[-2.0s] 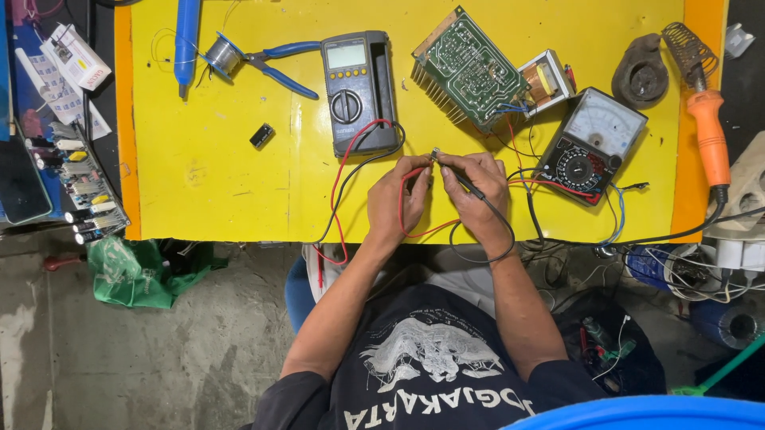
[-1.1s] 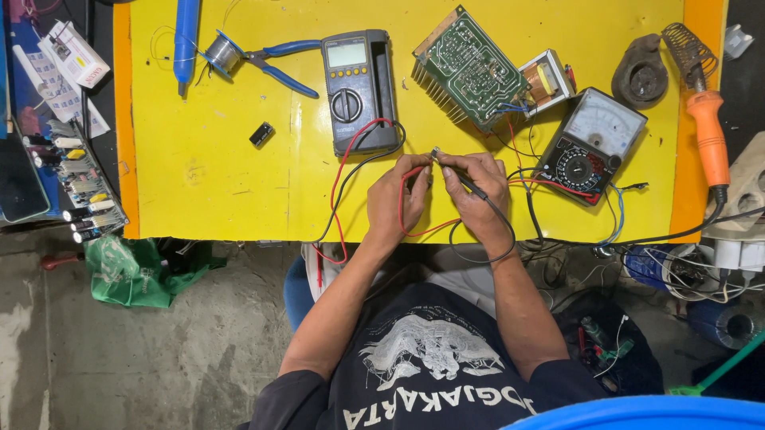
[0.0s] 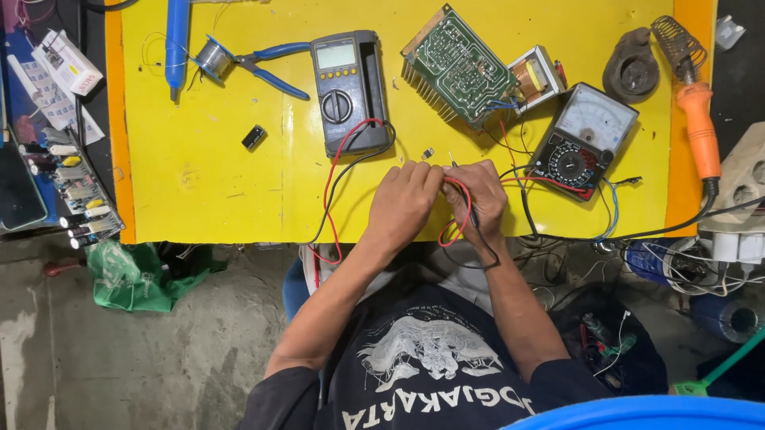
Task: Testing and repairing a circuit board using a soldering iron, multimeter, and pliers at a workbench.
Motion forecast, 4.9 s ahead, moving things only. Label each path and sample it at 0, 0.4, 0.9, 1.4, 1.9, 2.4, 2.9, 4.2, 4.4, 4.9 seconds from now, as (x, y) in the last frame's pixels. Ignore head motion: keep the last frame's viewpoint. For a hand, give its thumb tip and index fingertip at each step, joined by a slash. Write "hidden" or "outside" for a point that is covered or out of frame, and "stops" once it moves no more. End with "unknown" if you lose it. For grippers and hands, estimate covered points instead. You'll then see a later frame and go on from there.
red multimeter probe: (452, 180) (470, 178) (473, 178) (467, 174) (456, 177) (394, 194) (391, 173) (392, 168) stops
black multimeter probe: (469, 203) (487, 205) (490, 207) (485, 203) (474, 202) (457, 198) (451, 201) (456, 198) stops
small transistor: hidden hidden (420, 187) (420, 187) (418, 167) stops
left hand: (434, 176)/(434, 173) (426, 154)/(421, 144) (303, 158)/(300, 152) (374, 189)/(375, 179) (426, 178)/(416, 174) (411, 186)/(414, 177) (407, 173)/(411, 173) (410, 163)/(411, 167) stops
right hand: (438, 187)/(441, 170) (472, 179)/(474, 174) (475, 178)/(476, 173) (470, 175)/(472, 170) (451, 178)/(454, 173) (438, 187)/(440, 164) (426, 186)/(426, 178) (430, 182)/(428, 179) stops

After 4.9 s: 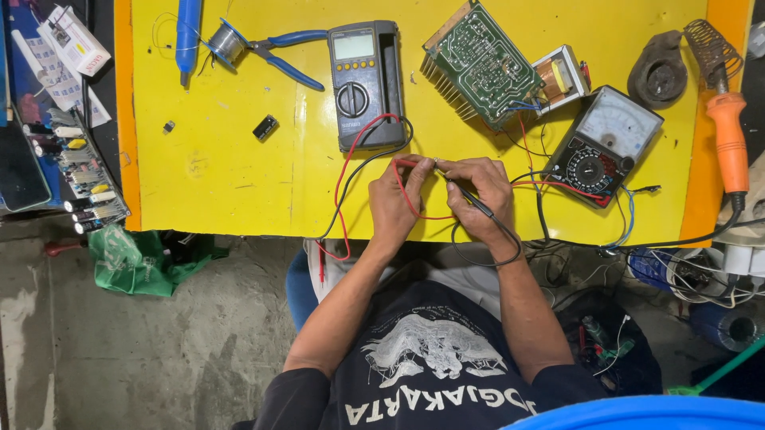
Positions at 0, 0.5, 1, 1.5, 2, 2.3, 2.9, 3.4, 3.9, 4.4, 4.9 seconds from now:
red multimeter probe: (409, 162) (412, 162) (411, 162) (411, 162) (412, 162) (411, 162) (412, 161) (411, 162) (413, 163) (413, 163) (415, 202)
black multimeter probe: (473, 199) (474, 200) (472, 200) (470, 200) (470, 201) (471, 201) (462, 210) (462, 209) (462, 208) (463, 207) (458, 179)
left hand: (425, 162)/(425, 166) (429, 160)/(430, 162) (430, 160)/(431, 162) (430, 160)/(431, 163) (430, 160)/(431, 163) (430, 160)/(431, 163) (429, 159)/(431, 162) (429, 158)/(432, 161) (432, 158)/(433, 161) (432, 160)/(434, 160) (425, 187)/(430, 173)
right hand: (446, 181)/(445, 178) (446, 182)/(445, 179) (445, 182)/(444, 179) (441, 182)/(442, 178) (442, 182)/(443, 178) (442, 182)/(442, 178) (437, 187)/(440, 181) (437, 186)/(440, 182) (438, 186)/(440, 181) (437, 186)/(440, 181) (442, 166)/(440, 152)

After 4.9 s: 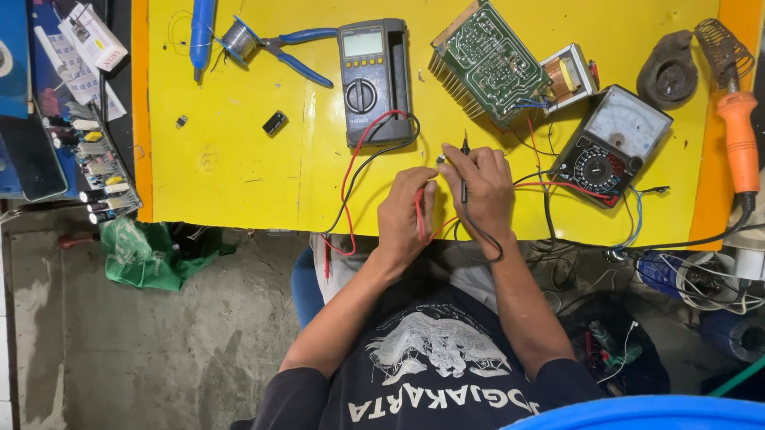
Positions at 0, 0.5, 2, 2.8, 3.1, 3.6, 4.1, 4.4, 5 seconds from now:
red multimeter probe: (421, 198) (433, 216) (465, 189) (481, 165) (467, 169) (465, 179) (462, 183) stops
black multimeter probe: (464, 177) (473, 185) (498, 214) (507, 189) (491, 194) (489, 202) (486, 207) stops
small transistor: (440, 159) hidden hidden (184, 121) stops
black cylindrical capacitor: (275, 122) (275, 122) (275, 122) (431, 186) (432, 168) stops
left hand: (431, 183)/(436, 170) (415, 223)/(434, 191) (196, 107)/(185, 100) (431, 197)/(434, 167) (438, 179)/(437, 153) stops
right hand: (448, 163)/(447, 150) (438, 176)/(448, 175) (462, 204)/(465, 197) (482, 175)/(488, 166) (470, 175)/(467, 170) (472, 184)/(465, 176) (470, 188)/(462, 179) stops

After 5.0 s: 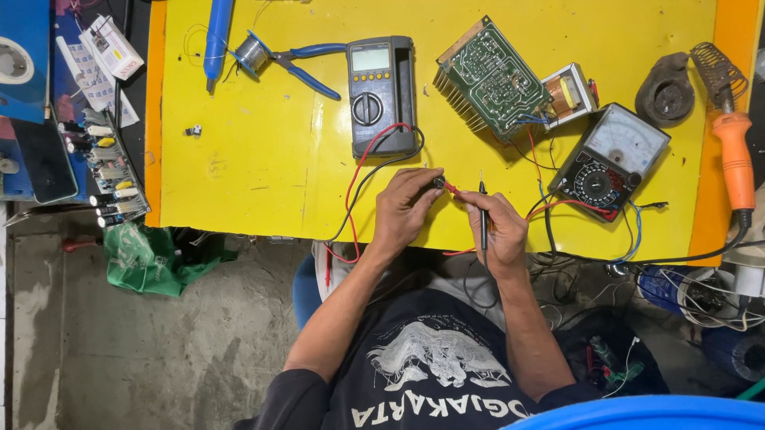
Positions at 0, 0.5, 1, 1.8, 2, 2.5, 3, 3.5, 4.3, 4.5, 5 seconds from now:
red multimeter probe: (461, 196) (461, 194) (462, 195) (460, 195) (461, 195) (461, 197) (474, 188) (466, 188) (466, 189) (470, 186) (465, 181)
black multimeter probe: (484, 221) (484, 221) (486, 221) (485, 221) (484, 221) (481, 220) (500, 217) (492, 206) (495, 206) (499, 207) (473, 223)
right hand: (468, 201)/(460, 194) (471, 201)/(462, 194) (470, 202)/(461, 194) (469, 205)/(460, 195) (471, 203)/(463, 192) (469, 205)/(459, 194) (481, 198)/(472, 187) (477, 191)/(464, 187) (481, 191)/(469, 188) (479, 195)/(481, 164) (450, 210)/(450, 194)

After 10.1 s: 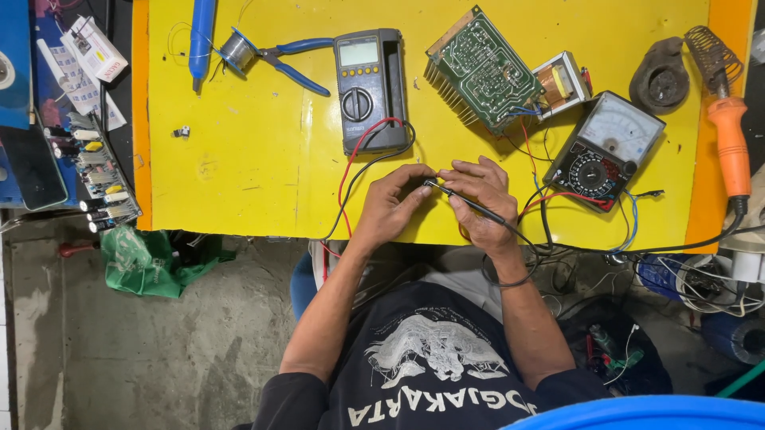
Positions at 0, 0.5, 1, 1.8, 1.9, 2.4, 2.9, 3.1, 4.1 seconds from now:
red multimeter probe: (452, 174) (452, 174) (452, 174) (455, 172) (457, 169) (466, 156) (444, 178) (403, 170) (414, 166)
black multimeter probe: (476, 205) (476, 205) (476, 206) (479, 203) (483, 197) (477, 192) (519, 179) (552, 185) (567, 167)
black cylindrical capacitor: (429, 183) (429, 183) (429, 183) (429, 179) (432, 171) (411, 114) (408, 123) (418, 134) hidden
green circuit board with heatsink: (485, 68) (485, 68) (485, 68) (485, 68) (485, 68) (485, 68) (485, 68) (485, 68) (485, 123)
grey digital multimeter: (372, 91) (372, 91) (372, 91) (372, 91) (372, 91) (348, 69) stops
blue-handled pliers: (290, 59) (290, 59) (290, 59) (290, 59) (290, 59) (275, 38) stops
left hand: (426, 187)/(433, 174) (427, 187)/(433, 174) (428, 186)/(434, 175) (428, 186)/(433, 170) (428, 178)/(433, 160) (412, 131)/(403, 101) (429, 154)/(429, 139) (409, 143)/(410, 126) (407, 135)/(402, 116)
right hand: (448, 197)/(445, 186) (448, 197)/(444, 187) (448, 196)/(444, 187) (453, 198)/(450, 187) (456, 191)/(454, 181) (459, 179)/(457, 169) (505, 174)/(498, 156) (539, 158)/(547, 134) (533, 154)/(548, 130)

